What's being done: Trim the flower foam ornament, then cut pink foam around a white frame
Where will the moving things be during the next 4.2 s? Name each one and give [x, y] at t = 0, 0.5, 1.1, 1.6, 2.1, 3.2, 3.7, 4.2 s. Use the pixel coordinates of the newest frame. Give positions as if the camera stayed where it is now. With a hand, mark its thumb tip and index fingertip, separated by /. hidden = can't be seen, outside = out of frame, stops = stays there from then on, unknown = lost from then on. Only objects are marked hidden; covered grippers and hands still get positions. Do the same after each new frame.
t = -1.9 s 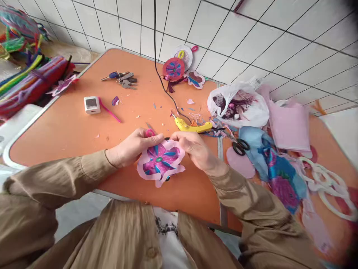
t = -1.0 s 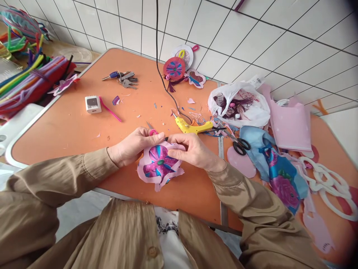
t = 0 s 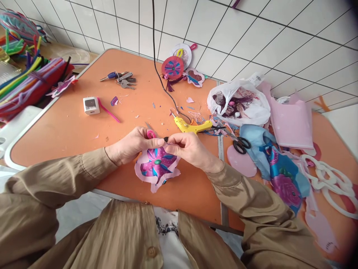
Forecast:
pink foam flower ornament: [157, 162] [156, 162] [157, 157] [160, 158] [160, 154] [166, 136] [167, 139] [162, 141]
left hand: [170, 145]/[157, 151] [168, 145]/[162, 148] [171, 147]/[156, 154] [170, 142]/[155, 150] [168, 136]/[156, 146] [165, 133]/[155, 143] [162, 126]/[155, 139] [149, 111]/[148, 136]
right hand: [159, 150]/[172, 152] [164, 149]/[173, 154] [162, 144]/[171, 150] [167, 136]/[176, 148] [167, 137]/[175, 148] [178, 125]/[181, 136] [178, 128]/[179, 139] [179, 132]/[179, 142]

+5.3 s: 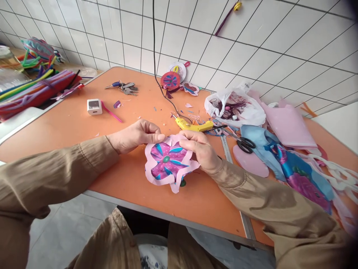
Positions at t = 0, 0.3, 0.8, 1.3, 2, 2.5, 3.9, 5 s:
pink foam flower ornament: [167, 161] [167, 163] [165, 169] [166, 173] [164, 170] [161, 170] [160, 166] [157, 168]
left hand: [171, 141]/[158, 147] [173, 140]/[160, 150] [172, 154]/[163, 158] [175, 159]/[159, 161] [170, 153]/[162, 155] [172, 153]/[158, 153] [171, 144]/[159, 147] [170, 143]/[160, 149]
right hand: [177, 142]/[187, 148] [173, 144]/[185, 151] [168, 155]/[176, 156] [168, 158]/[175, 156] [170, 155]/[174, 155] [165, 157]/[174, 156] [165, 148]/[172, 155] [167, 154]/[177, 158]

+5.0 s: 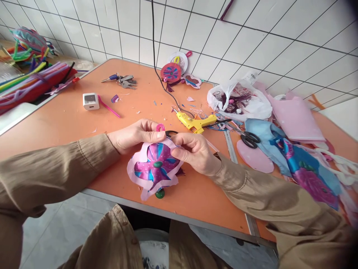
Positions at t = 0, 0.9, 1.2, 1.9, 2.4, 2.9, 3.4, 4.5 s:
pink foam flower ornament: [157, 165] [156, 163] [154, 163] [155, 160] [154, 160] [155, 164] [155, 164] [152, 147]
left hand: [171, 138]/[160, 145] [176, 135]/[158, 143] [178, 140]/[160, 149] [169, 163]/[160, 155] [169, 163]/[162, 156] [172, 165]/[156, 158] [170, 163]/[155, 158] [169, 124]/[161, 137]
right hand: [168, 151]/[178, 154] [171, 150]/[171, 155] [166, 145]/[175, 154] [167, 140]/[175, 153] [168, 137]/[178, 151] [162, 138]/[174, 152] [162, 139]/[174, 153] [165, 143]/[181, 152]

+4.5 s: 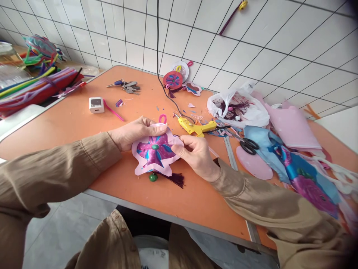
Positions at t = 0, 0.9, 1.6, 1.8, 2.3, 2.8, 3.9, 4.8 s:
pink foam flower ornament: [156, 150] [171, 122] [150, 106] [148, 102] [163, 112] [162, 114] [174, 137] [165, 138]
black-handled scissors: [168, 142] [168, 142] [168, 142] [168, 142] [168, 142] [183, 146] [214, 88] [207, 108]
left hand: [173, 129]/[165, 140] [159, 112]/[160, 123] [141, 103]/[143, 101] [137, 101]/[139, 98] [161, 107]/[152, 121] [160, 109]/[156, 119] [172, 133]/[171, 144] [173, 132]/[169, 133]
right hand: [168, 146]/[183, 156] [187, 121]/[188, 135] [247, 88]/[244, 120] [213, 116]/[217, 130] [175, 159]/[167, 146] [193, 154]/[181, 147] [188, 122]/[199, 115] [206, 160]/[193, 136]

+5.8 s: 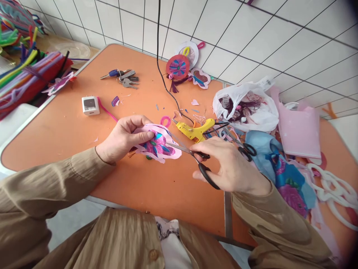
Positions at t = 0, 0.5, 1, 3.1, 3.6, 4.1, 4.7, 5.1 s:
pink foam flower ornament: [158, 143] [159, 144] [159, 144] [161, 140] [162, 148] [162, 149] [160, 149] [161, 151]
left hand: [160, 134]/[151, 133] [162, 135]/[153, 134] [162, 137]/[154, 135] [172, 152]/[169, 146] [175, 147]/[173, 149] [173, 146]/[169, 150] [172, 143]/[167, 151] [169, 139]/[167, 146]
right hand: [193, 167]/[192, 158] [188, 171]/[190, 160] [187, 170]/[190, 160] [189, 167]/[195, 161] [186, 168]/[193, 162] [186, 166]/[192, 161] [187, 165]/[191, 161] [191, 160]/[196, 157]

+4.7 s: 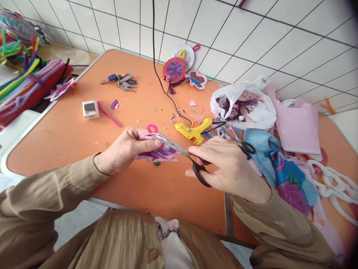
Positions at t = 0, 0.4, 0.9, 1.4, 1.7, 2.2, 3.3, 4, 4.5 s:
black-handled scissors: [190, 157] [195, 150] [198, 154] [192, 158] [190, 159] [188, 159] [188, 157] [187, 156] [186, 154]
left hand: [169, 143]/[165, 151] [165, 140]/[165, 146] [169, 139]/[164, 144] [171, 145]/[164, 145] [169, 145]/[163, 146] [170, 145]/[152, 139] [170, 142]/[152, 138] [168, 141]/[152, 136] [167, 140]/[154, 137]
right hand: [185, 164]/[189, 160] [188, 159]/[193, 156] [193, 164]/[193, 151] [189, 172]/[192, 162] [187, 171]/[191, 163] [185, 169]/[198, 170] [184, 168]/[192, 165] [183, 166]/[189, 163] [182, 164]/[192, 164]

